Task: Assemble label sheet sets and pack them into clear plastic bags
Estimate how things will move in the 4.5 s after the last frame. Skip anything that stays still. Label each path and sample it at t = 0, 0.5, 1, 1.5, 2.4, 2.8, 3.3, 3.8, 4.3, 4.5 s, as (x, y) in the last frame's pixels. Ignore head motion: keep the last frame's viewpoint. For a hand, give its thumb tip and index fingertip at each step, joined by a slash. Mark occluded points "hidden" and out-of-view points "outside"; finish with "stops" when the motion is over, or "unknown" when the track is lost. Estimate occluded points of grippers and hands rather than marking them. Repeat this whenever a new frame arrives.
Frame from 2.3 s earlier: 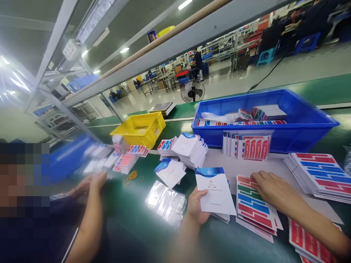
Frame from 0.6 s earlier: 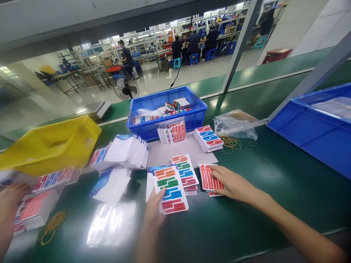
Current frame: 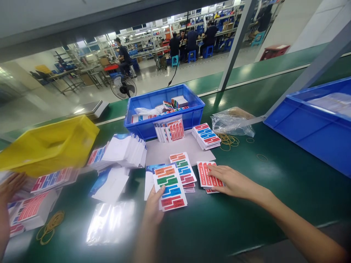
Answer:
white and blue leaflet: (160, 167) (171, 172) (184, 178) hidden hidden hidden hidden hidden hidden hidden
multicolored label sheet: (169, 188) (174, 189) (178, 208) (182, 220) (178, 215) (174, 216) (174, 217) hidden hidden hidden
red label sheet: (210, 175) (210, 175) (182, 197) (183, 219) (185, 214) (184, 217) (184, 221) (186, 231) (184, 232) (183, 234)
clear zip bag: (112, 223) (112, 223) (112, 223) (112, 223) (112, 223) (113, 222) (127, 218) (179, 215) (179, 215) (171, 216)
left hand: (164, 185)/(162, 177) (166, 184)/(166, 178) (181, 198)/(181, 191) (182, 226)/(185, 225) (124, 238)/(127, 239) (130, 233)/(130, 240) (151, 227)/(147, 243) (185, 230)/(183, 243) (178, 228)/(182, 240) (172, 226)/(176, 239)
right hand: (214, 188)/(207, 175) (220, 170)/(209, 159) (199, 210)/(192, 195) (187, 219)/(183, 202) (187, 216)/(183, 214) (188, 213)/(184, 192) (186, 217)/(179, 214) (186, 222)/(187, 235) (183, 224)/(192, 239) (183, 228)/(191, 241)

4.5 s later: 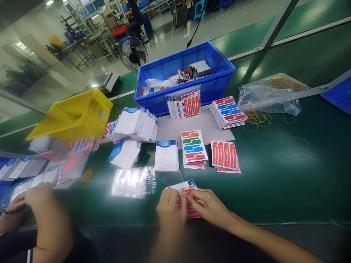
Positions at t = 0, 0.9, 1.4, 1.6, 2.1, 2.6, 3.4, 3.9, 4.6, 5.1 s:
multicolored label sheet: hidden (201, 185) (204, 188) (204, 193) (206, 199) hidden hidden hidden hidden hidden
red label sheet: (189, 202) (210, 188) (213, 194) (212, 202) (213, 206) (215, 210) (212, 209) (198, 204) (195, 201) (208, 199)
clear zip bag: (178, 186) (169, 189) (164, 191) (169, 192) (170, 195) (171, 196) (174, 191) (176, 193) (196, 200) (208, 198)
left hand: (179, 194)/(182, 205) (133, 202)/(137, 209) (176, 192)/(179, 200) (184, 194)/(187, 202) (186, 194)/(190, 200) (190, 195)/(193, 200) (194, 197)/(197, 200) (192, 201)/(195, 206) (195, 193)/(192, 176) (196, 179)/(196, 177)
right hand: (189, 198)/(196, 209) (216, 188)/(224, 164) (213, 192)/(207, 184) (212, 200)/(206, 194) (214, 201)/(207, 198) (217, 209)/(214, 211) (213, 204)/(209, 204) (210, 205)/(197, 196) (198, 186)/(204, 190) (200, 169)/(201, 172)

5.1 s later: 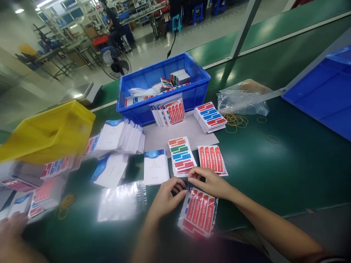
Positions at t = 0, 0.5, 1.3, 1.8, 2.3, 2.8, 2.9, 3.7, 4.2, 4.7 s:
red label sheet: (199, 212) (198, 210) (186, 198) (191, 200) (196, 207) (188, 192) (187, 176) (174, 114) stops
clear zip bag: (198, 211) (197, 209) (185, 199) (190, 199) (196, 207) (188, 192) (188, 176) (174, 113) stops
white and blue leaflet: (156, 167) (156, 167) (156, 167) (156, 167) (156, 167) (156, 167) (156, 167) (156, 167) (151, 172) (154, 172)
left hand: (186, 190)/(186, 188) (190, 189)/(189, 183) (169, 183)/(171, 185) (177, 188)/(179, 194) (186, 191)/(186, 193) (163, 183)/(167, 180) (153, 182)/(155, 172) (131, 175)/(134, 168) (128, 171)/(134, 167) (146, 172)/(146, 163)
right hand: (189, 179)/(190, 181) (194, 186)/(197, 189) (194, 176)/(193, 172) (196, 179)/(195, 175) (188, 188)/(191, 192) (189, 186)/(197, 191) (187, 168)/(193, 174) (157, 196)/(149, 170) (164, 179)/(149, 172) (178, 150)/(174, 147)

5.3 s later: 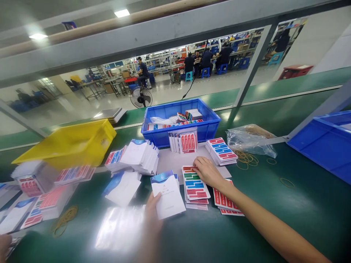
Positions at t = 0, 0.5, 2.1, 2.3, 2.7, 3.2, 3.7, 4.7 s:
white and blue leaflet: (168, 195) (177, 198) (197, 207) (198, 207) hidden hidden hidden hidden
multicolored label sheet: (195, 183) (189, 210) (184, 207) (186, 209) (189, 204) (197, 234) (197, 232) hidden
red label sheet: (225, 197) (225, 197) (226, 191) (227, 193) (197, 212) (200, 233) (199, 231) (201, 252)
clear zip bag: (122, 227) (122, 227) (122, 227) (122, 227) (122, 227) (122, 227) (122, 227) (178, 233)
left hand: (162, 192)/(160, 185) (173, 193)/(178, 191) (181, 199)/(178, 193) (182, 200)/(180, 195) (193, 207)/(194, 198) (190, 238)/(201, 235) (155, 236)/(155, 233) (190, 243)/(194, 251)
right hand: (195, 168)/(194, 168) (188, 186)/(191, 189) (233, 207)/(231, 200) (233, 190)/(223, 188) (203, 239)/(194, 221) (204, 237)/(197, 214) (203, 233)/(200, 235) (199, 241)/(193, 244)

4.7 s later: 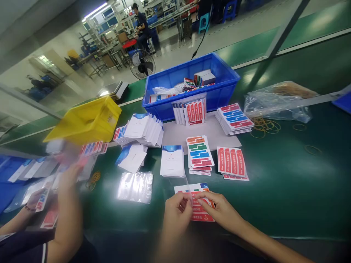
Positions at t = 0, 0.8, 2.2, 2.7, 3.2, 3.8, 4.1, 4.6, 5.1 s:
red label sheet: (200, 207) (203, 205) (206, 213) (208, 207) (220, 197) (224, 217) (226, 218) (225, 217) (223, 217)
clear zip bag: (184, 191) (184, 191) (191, 197) (184, 203) (181, 201) stops
left hand: (190, 200)/(193, 205) (202, 203)/(200, 213) (198, 214)/(201, 224) (187, 205)/(188, 217) (136, 209)/(133, 212) (194, 201)/(198, 210) (198, 202)/(202, 210) (198, 201)/(201, 207) (197, 198)/(199, 203)
right hand: (199, 199)/(193, 201) (203, 197)/(204, 207) (206, 207)/(210, 216) (213, 200)/(214, 208) (222, 201)/(212, 193) (224, 213)/(218, 211) (228, 211)/(222, 214) (226, 209)/(226, 212) (224, 210)/(225, 214)

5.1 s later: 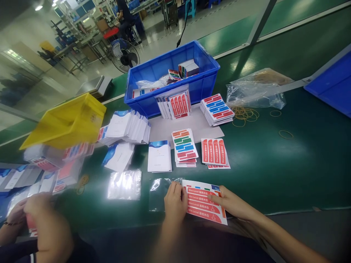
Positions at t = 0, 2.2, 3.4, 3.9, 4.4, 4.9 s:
red label sheet: (205, 204) hidden (192, 193) (188, 184) (185, 179) (177, 105)
clear zip bag: (165, 194) hidden (191, 192) (187, 183) (183, 179) (176, 105)
right hand: (206, 197)/(207, 201) (190, 167)/(190, 168) (186, 173)/(187, 177) (190, 167)/(192, 171) (189, 176)/(192, 174) (182, 98)/(184, 98)

